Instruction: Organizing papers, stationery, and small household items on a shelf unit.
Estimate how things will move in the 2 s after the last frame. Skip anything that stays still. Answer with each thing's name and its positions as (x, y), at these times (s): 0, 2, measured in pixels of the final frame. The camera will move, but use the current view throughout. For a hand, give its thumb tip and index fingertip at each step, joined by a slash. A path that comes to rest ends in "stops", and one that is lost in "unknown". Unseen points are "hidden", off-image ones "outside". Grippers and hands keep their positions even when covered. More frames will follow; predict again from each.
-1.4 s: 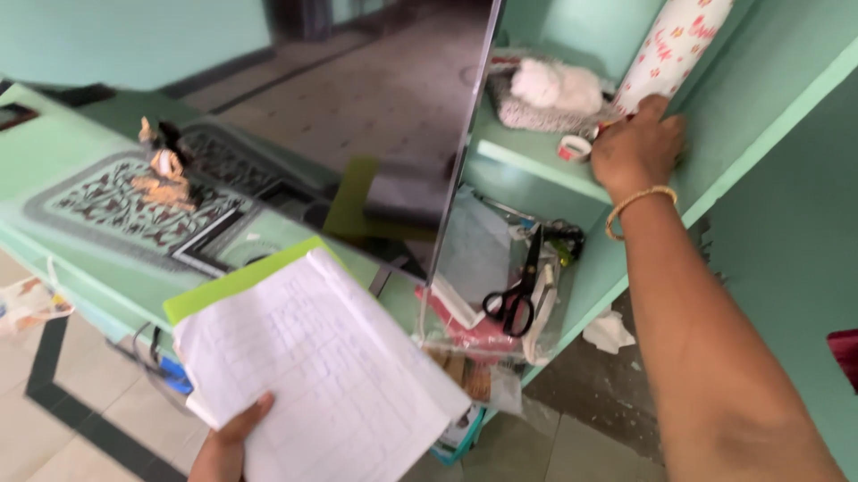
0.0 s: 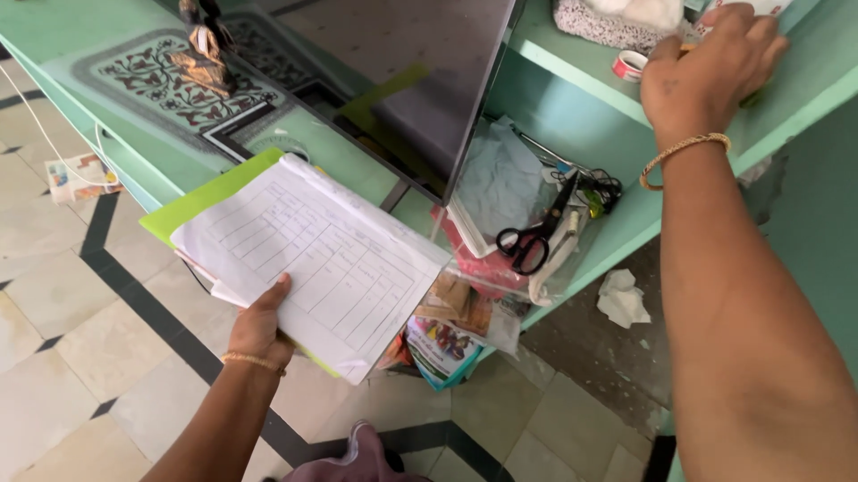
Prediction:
right hand: (680, 48)/(709, 23) (519, 232)/(524, 246)

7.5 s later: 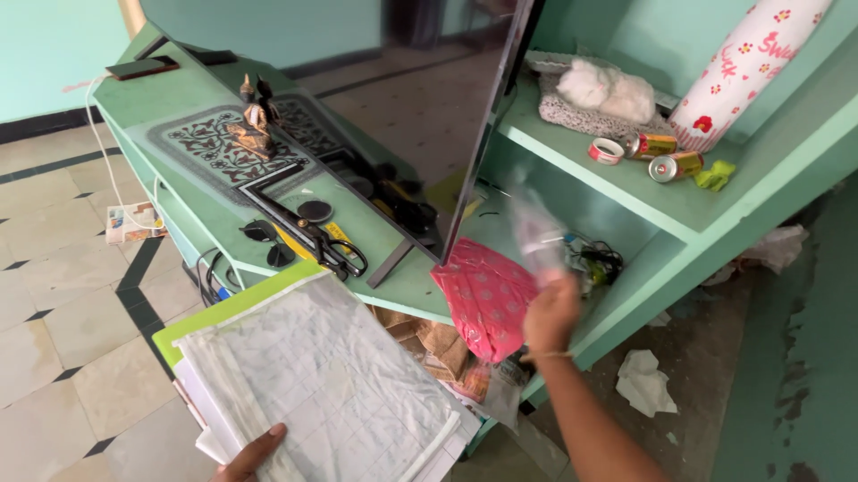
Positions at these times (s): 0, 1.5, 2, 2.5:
stack of papers with green folder: (302, 375) (335, 380) (331, 398) (246, 404)
translucent white zip pouch: (322, 388) (358, 389) (354, 407) (298, 455)
clear plastic bag with white paper: (539, 238) (559, 267) (590, 294) (412, 429)
left hand: (284, 448)/(272, 429) (298, 409)/(281, 393) (285, 420)/(277, 409) (259, 461)/(273, 437)
right hand: (552, 282)/(547, 277) (598, 367)/(590, 353) (667, 409)/(649, 395) outside

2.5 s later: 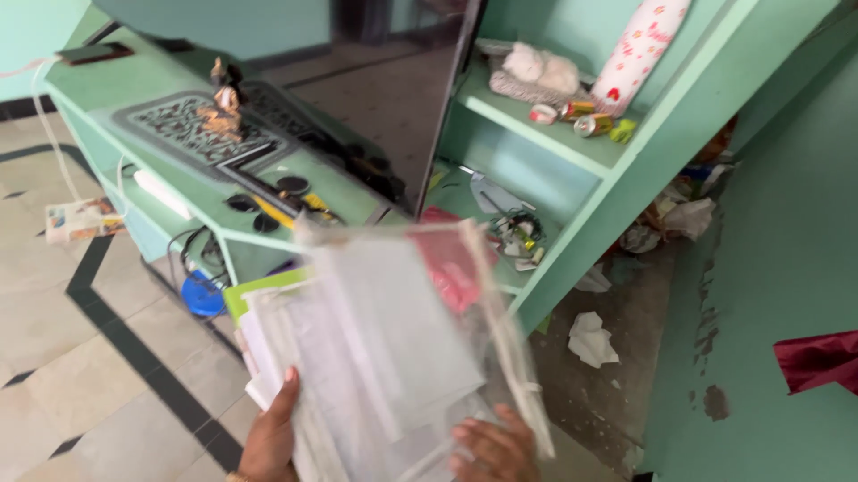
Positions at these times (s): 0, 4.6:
stack of papers with green folder: (275, 335) (132, 384)
translucent white zip pouch: (322, 375) (261, 377)
clear plastic bag with white paper: (418, 341) (260, 340)
left hand: (294, 373)/(296, 366) (242, 448)/(227, 430)
right hand: outside/(443, 468) (514, 150)/(511, 156)

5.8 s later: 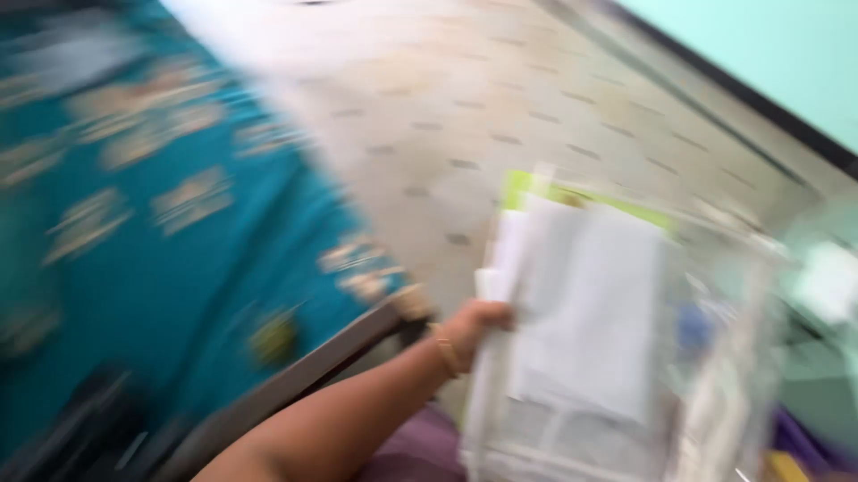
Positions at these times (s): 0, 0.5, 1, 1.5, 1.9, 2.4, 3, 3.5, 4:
stack of papers with green folder: (516, 254) (159, 242) (292, 301) (402, 386) (437, 422) (466, 462) outside outside (370, 479)
translucent white zip pouch: (576, 361) (337, 280) (316, 337) (411, 436) outside outside outside (425, 476) (398, 470)
clear plastic bag with white paper: (617, 328) (335, 232) (322, 286) (442, 378) (471, 447) (502, 452) outside (440, 467) (413, 460)
left hand: (506, 317)/(518, 322) (236, 296)/(253, 281) (257, 356)/(265, 339) (352, 424)/(369, 387) (347, 474)/(356, 461) outside/(434, 469) outside/(434, 459) (385, 440)/(395, 429) (355, 427)/(362, 417)
right hand: (638, 401)/(620, 387) (459, 242)/(446, 232) (443, 349)/(441, 353) outside outside outside outside outside outside/(438, 481)

